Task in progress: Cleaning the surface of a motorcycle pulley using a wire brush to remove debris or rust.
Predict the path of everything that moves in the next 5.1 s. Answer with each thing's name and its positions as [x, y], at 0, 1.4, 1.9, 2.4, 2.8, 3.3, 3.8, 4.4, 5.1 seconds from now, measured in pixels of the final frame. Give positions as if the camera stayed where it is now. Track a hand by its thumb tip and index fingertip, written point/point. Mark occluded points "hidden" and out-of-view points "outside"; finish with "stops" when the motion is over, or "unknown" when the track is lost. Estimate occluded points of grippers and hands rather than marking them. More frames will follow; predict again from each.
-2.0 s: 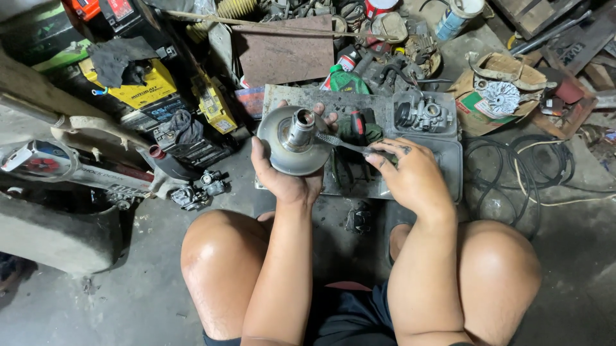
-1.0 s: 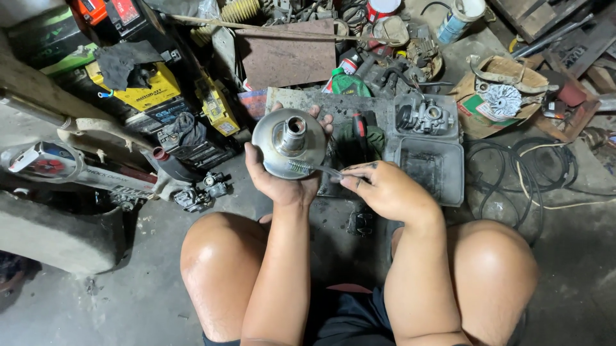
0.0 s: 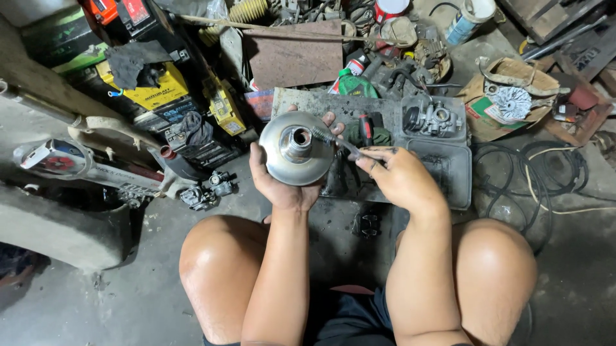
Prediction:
round metal pulley with shaft: [296, 147] [293, 144] [302, 143] [328, 144] [334, 144] [336, 144] [365, 172] [358, 170] [344, 160]
small wire brush: [349, 147] [333, 175] [359, 159] [352, 172] [364, 173] [411, 138] [386, 168] [398, 152] [389, 142]
left hand: [248, 140]/[288, 104] [242, 144]/[281, 107] [249, 139]/[293, 105] [272, 140]/[319, 108] [282, 139]/[329, 109] [286, 124]/[343, 105] [321, 124]/[385, 147] [331, 126]/[373, 145] [331, 147]/[352, 124]
right hand: [361, 161]/[361, 155] [348, 185]/[347, 181] [371, 170]/[370, 164] [362, 180]/[360, 174] [377, 183]/[374, 179] [425, 154]/[424, 150] [402, 176]/[404, 171] [415, 169]/[414, 164] [404, 161]/[403, 155]

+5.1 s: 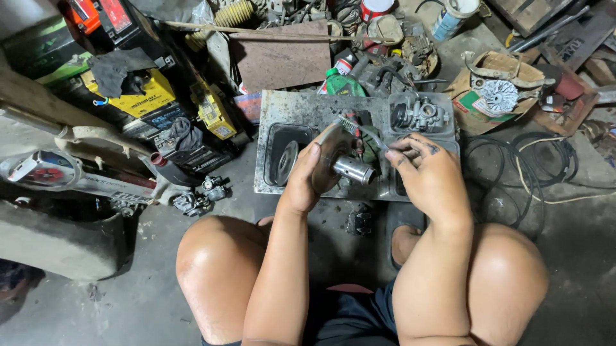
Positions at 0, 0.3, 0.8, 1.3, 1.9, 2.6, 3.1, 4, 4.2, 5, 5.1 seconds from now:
round metal pulley with shaft: [333, 160] [330, 158] [323, 157] [313, 152] [319, 153] [315, 151] [318, 151] [314, 147] [308, 146] stops
small wire brush: [377, 140] [375, 139] [362, 145] [370, 143] [368, 142] [383, 137] [386, 136] [365, 147] [377, 127] [353, 136] [348, 136]
left hand: [319, 147]/[339, 124] [317, 146]/[337, 118] [306, 145]/[328, 117] [281, 142]/[313, 107] [287, 145]/[318, 107] [291, 149]/[309, 106] [290, 147]/[313, 103] [258, 143]/[298, 103] [254, 145]/[301, 103] [264, 152]/[297, 109] [265, 151]/[297, 111]
right hand: [393, 158]/[392, 153] [390, 156]/[391, 152] [377, 161]/[375, 152] [384, 160]/[385, 157] [379, 160]/[382, 154] [363, 155]/[364, 156] [358, 154]/[365, 148] [341, 171]/[352, 161] [387, 139]/[371, 157] [365, 154]/[363, 147] [361, 150]/[359, 142]

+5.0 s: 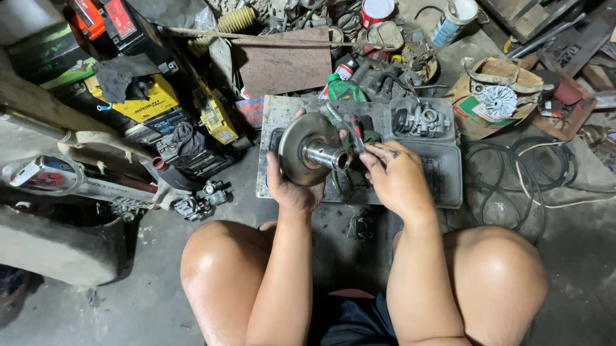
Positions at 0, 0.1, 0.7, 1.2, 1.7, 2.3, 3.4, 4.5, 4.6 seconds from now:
round metal pulley with shaft: [310, 150] [312, 150] [310, 148] [308, 147] [301, 147] [290, 144] stops
small wire brush: [355, 138] [350, 138] [352, 137] [347, 153] [338, 157] [337, 167] stops
left hand: [267, 154]/[300, 111] [267, 153]/[300, 113] [266, 151]/[293, 115] [273, 151]/[299, 108] [259, 153]/[284, 108] [245, 149]/[268, 109] [238, 150]/[261, 112] [238, 152]/[251, 115] [238, 151]/[252, 114]
right hand: [367, 157]/[365, 149] [363, 153]/[361, 144] [365, 156]/[363, 152] [359, 166]/[355, 161] [350, 176]/[346, 169] [357, 181]/[356, 172] [354, 181]/[352, 177] [357, 170]/[352, 160] [354, 176]/[352, 168]

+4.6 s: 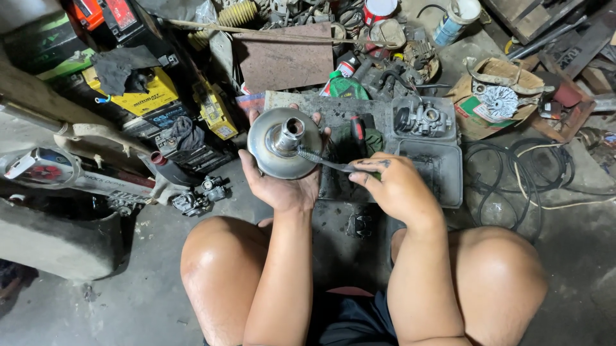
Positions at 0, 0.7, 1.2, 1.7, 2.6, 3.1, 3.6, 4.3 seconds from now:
round metal pulley with shaft: [285, 143] [285, 142] [290, 144] [287, 144] [286, 143] [290, 144] [293, 143] [306, 147]
small wire brush: [339, 166] [346, 168] [355, 150] [333, 178] [346, 155] [351, 151] [356, 150] [366, 139]
left hand: [237, 148]/[252, 111] [239, 147]/[254, 111] [241, 146]/[256, 108] [237, 147]/[256, 111] [238, 146]/[256, 110] [240, 144]/[264, 106] [242, 144]/[266, 106] [261, 140]/[286, 103]
right hand: [353, 174]/[352, 167] [362, 177]/[361, 172] [370, 161]/[369, 155] [348, 187]/[343, 182] [364, 166]/[361, 159] [365, 165]/[363, 160] [371, 162]/[369, 155] [374, 150]/[376, 142]

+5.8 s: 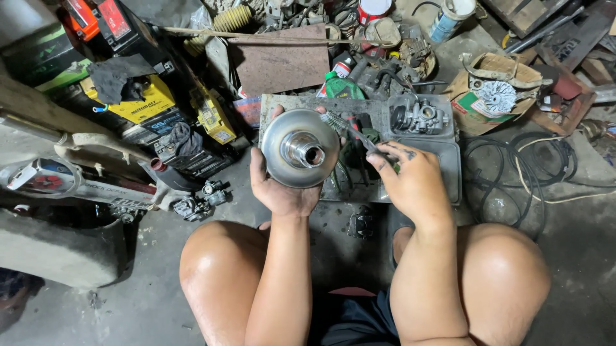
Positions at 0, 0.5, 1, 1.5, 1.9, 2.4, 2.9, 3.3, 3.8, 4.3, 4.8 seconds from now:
round metal pulley with shaft: [300, 148] [300, 147] [295, 144] [296, 144] [305, 146] [296, 145] [305, 147] [312, 150] [338, 169] [334, 161] [324, 154]
small wire brush: [362, 138] [359, 148] [332, 179] [340, 179] [329, 163] [333, 179] [319, 167] [367, 134] [363, 165] [367, 144] [377, 135]
left hand: [252, 147]/[277, 106] [252, 143]/[278, 104] [250, 144]/[269, 108] [253, 142]/[273, 108] [249, 144]/[288, 106] [242, 151]/[275, 110] [245, 148]/[289, 108] [250, 140]/[304, 106] [279, 130]/[349, 126] [272, 134]/[342, 116] [266, 137]/[322, 110]
right hand: [375, 157]/[379, 148] [375, 154]/[371, 148] [350, 186]/[346, 181] [360, 180]/[357, 177] [341, 166]/[338, 163] [352, 185]/[351, 182] [337, 175]/[335, 170] [377, 144]/[384, 142] [379, 172]/[382, 166] [383, 155]/[387, 152] [388, 154]/[393, 151]

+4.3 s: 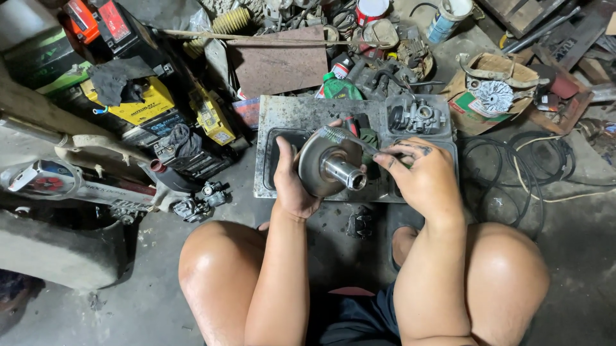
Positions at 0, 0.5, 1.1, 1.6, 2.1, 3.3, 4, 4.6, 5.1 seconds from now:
round metal pulley with shaft: [331, 162] [322, 155] [311, 151] [312, 152] [296, 147] [291, 146] [295, 147] stops
small wire brush: [365, 145] [374, 136] [372, 133] [365, 151] [349, 173] [335, 170] [335, 175] [336, 172] [340, 169]
left hand: [270, 136]/[339, 118] [263, 139]/[319, 112] [252, 138]/[302, 106] [245, 138]/[304, 107] [234, 147]/[282, 104] [238, 153]/[265, 116] [239, 152]/[270, 112] [241, 151]/[275, 112] [241, 152]/[278, 113]
right hand: [380, 156]/[385, 153] [385, 155]/[391, 152] [383, 145]/[383, 140] [382, 156]/[378, 152] [367, 177]/[365, 173] [353, 175]/[351, 173] [355, 180]/[352, 182] [352, 179]/[350, 175] [354, 172]/[351, 165]

